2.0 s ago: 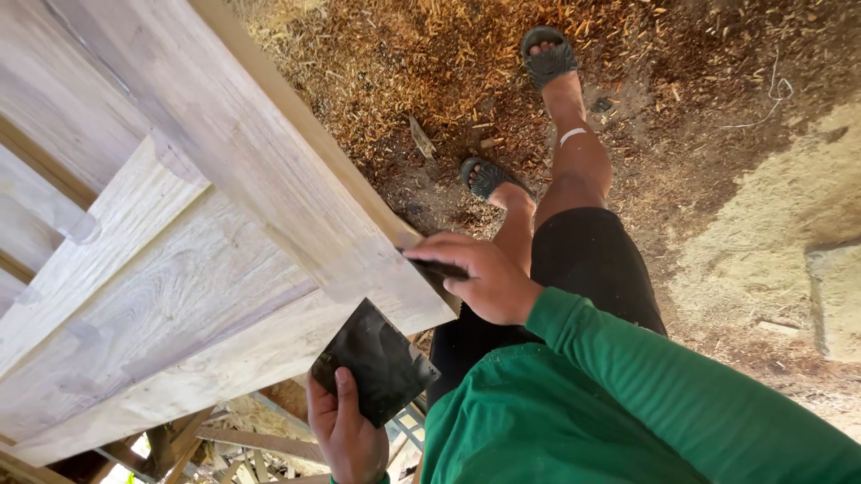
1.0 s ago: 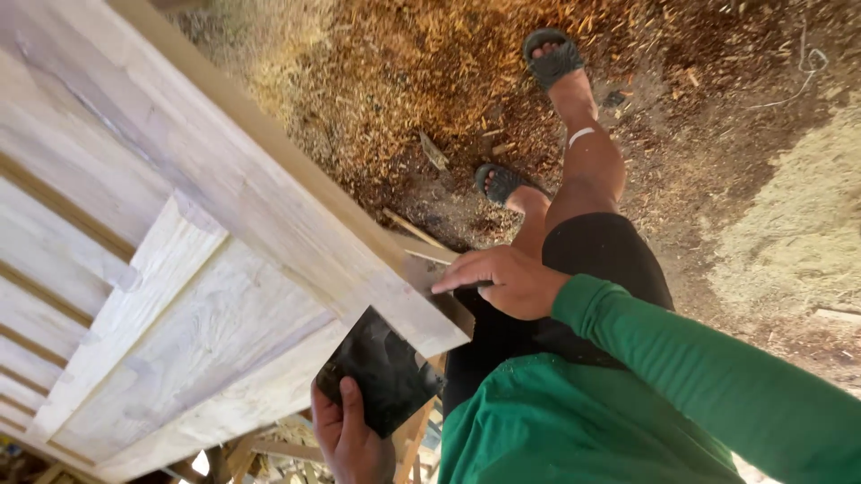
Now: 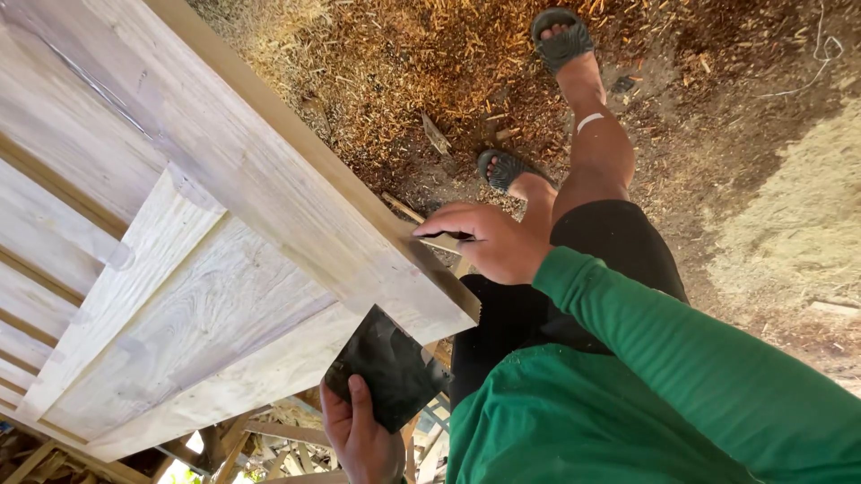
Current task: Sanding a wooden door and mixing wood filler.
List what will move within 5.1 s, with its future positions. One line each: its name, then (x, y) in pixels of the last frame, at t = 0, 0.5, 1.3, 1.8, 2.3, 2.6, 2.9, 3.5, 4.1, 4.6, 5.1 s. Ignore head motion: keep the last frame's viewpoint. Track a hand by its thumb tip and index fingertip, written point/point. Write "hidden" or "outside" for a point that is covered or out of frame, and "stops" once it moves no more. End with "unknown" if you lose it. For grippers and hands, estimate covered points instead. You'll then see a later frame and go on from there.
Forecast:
large dark metal scraper: (385, 367) (410, 338) (383, 150) hidden outside outside outside outside outside outside (106, 135)
small metal scraper with black grip: (444, 237) (475, 271) outside hidden outside outside outside outside hidden outside outside
left hand: (354, 376)/(351, 352) (369, 349)/(364, 319) (269, 200)/(242, 119) unknown
right hand: (470, 255)/(420, 236) (496, 302)/(441, 263) outside unknown

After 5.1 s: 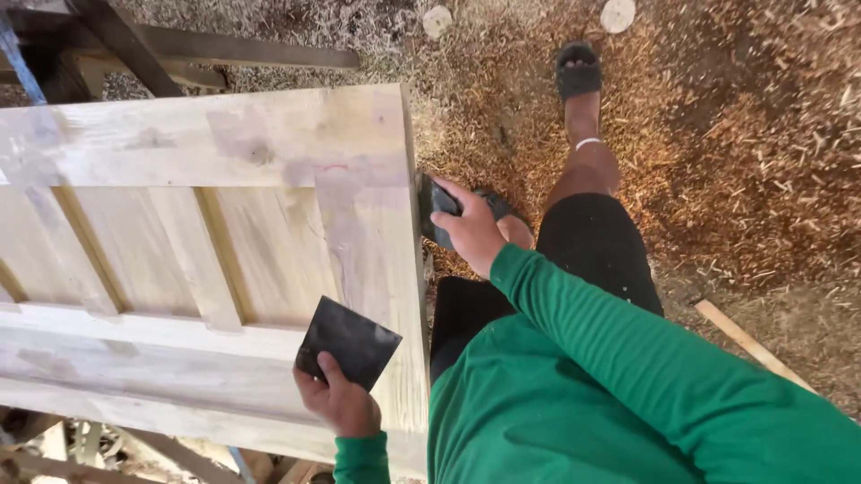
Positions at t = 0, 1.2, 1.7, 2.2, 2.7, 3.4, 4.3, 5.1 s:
large dark metal scraper: (347, 346) (355, 361) (356, 356) (357, 354) (361, 356) (349, 342) outside outside
small metal scraper with black grip: (439, 211) (437, 215) (438, 210) (436, 213) (432, 203) (461, 252) outside hidden
left hand: (321, 359)/(317, 351) (327, 366)/(324, 354) (328, 363)/(327, 352) (330, 359)/(329, 348) (335, 361)/(333, 351) (321, 353)/(313, 342) outside outside
right hand: (430, 223)/(428, 186) (439, 220)/(430, 186) (439, 212)/(427, 182) (439, 213)/(426, 183) (432, 223)/(417, 187) (479, 247)/(441, 232) outside unknown

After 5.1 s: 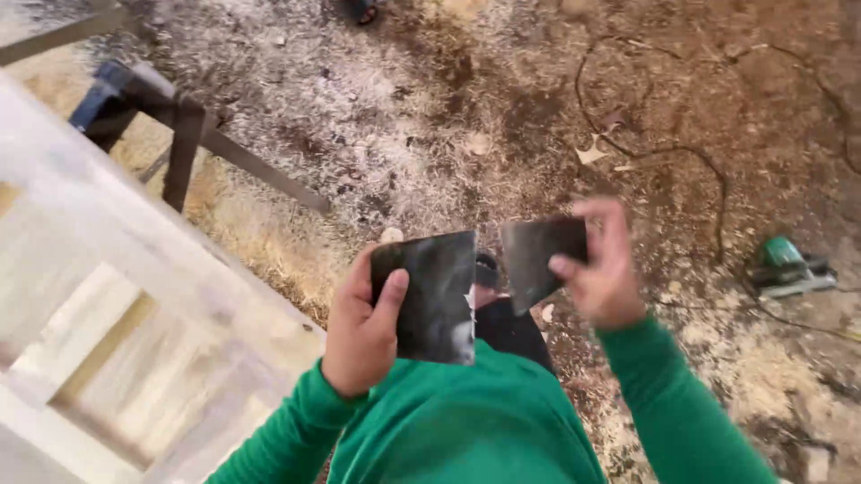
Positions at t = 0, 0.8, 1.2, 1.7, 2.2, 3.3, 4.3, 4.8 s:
large dark metal scraper: (428, 296) (558, 317) (586, 304) (525, 279) (631, 306) hidden outside outside
small metal scraper with black grip: (542, 258) (633, 240) (610, 239) (581, 238) (709, 266) (569, 402) outside outside
left hand: (398, 278)/(403, 253) (525, 279)/(526, 245) (529, 261)/(522, 227) (497, 251)/(496, 216) (589, 338)/(635, 294) outside/(577, 468) outside outside
right hand: (550, 266)/(571, 216) (652, 178)/(633, 190) (585, 192)/(581, 194) (581, 208)/(599, 189) (686, 234)/(660, 226) (549, 368)/(535, 354) outside outside

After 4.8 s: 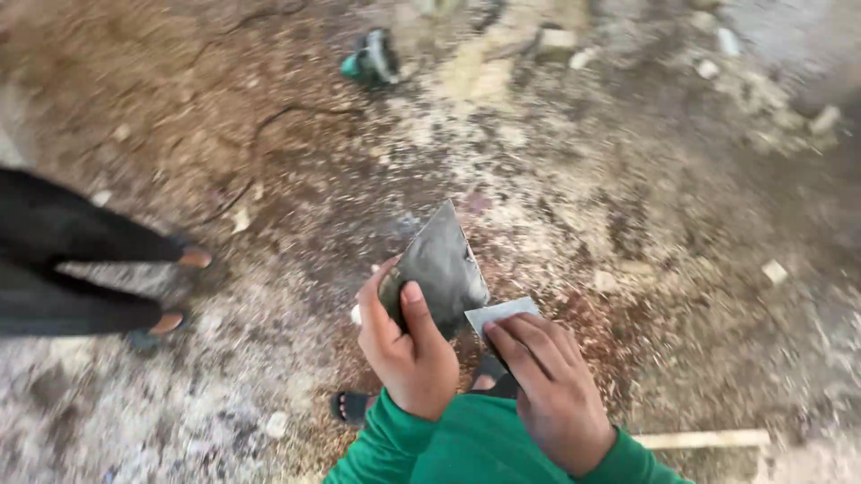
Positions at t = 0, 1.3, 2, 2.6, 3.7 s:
large dark metal scraper: (437, 276) (719, 275) (793, 425) outside outside
small metal scraper with black grip: (503, 324) (855, 263) outside outside outside
left hand: (408, 282)/(395, 258) (715, 234)/(717, 234) (848, 416)/(843, 441) outside outside
right hand: (522, 370)/(494, 323) (840, 305)/(838, 267) outside outside outside

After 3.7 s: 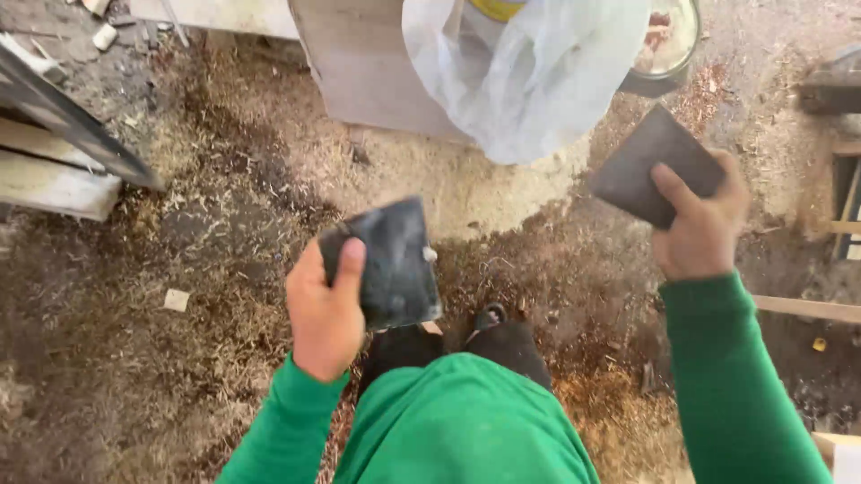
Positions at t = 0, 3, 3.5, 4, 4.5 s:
left hand: (370, 261)/(367, 257) (612, 254)/(618, 254) (724, 328)/(732, 334) unknown
right hand: (672, 182)/(682, 183) (758, 150)/(762, 139) unknown

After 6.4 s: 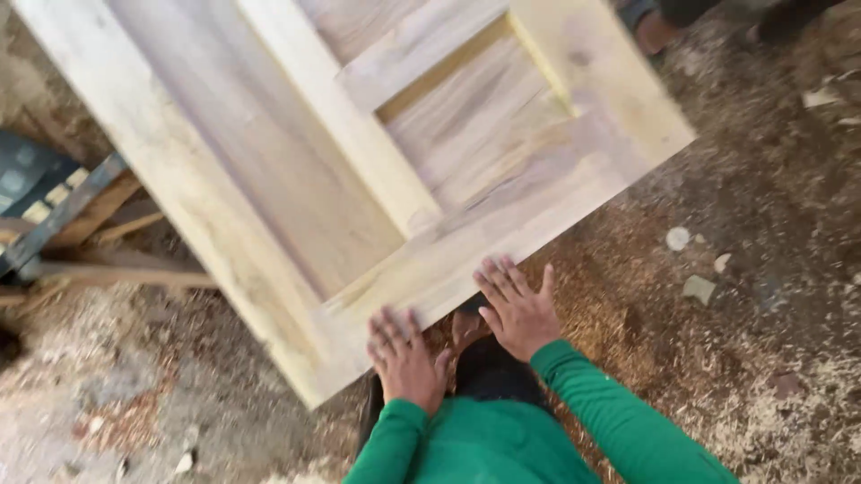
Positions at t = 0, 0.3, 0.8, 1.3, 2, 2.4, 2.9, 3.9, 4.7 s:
left hand: (449, 353)/(409, 310) (467, 356)/(422, 313) (465, 368)/(437, 330) (484, 345)/(449, 290) outside outside outside outside outside
right hand: (474, 317)/(469, 278) (479, 317)/(487, 271) (486, 331)/(486, 285) (473, 325)/(419, 281) unknown

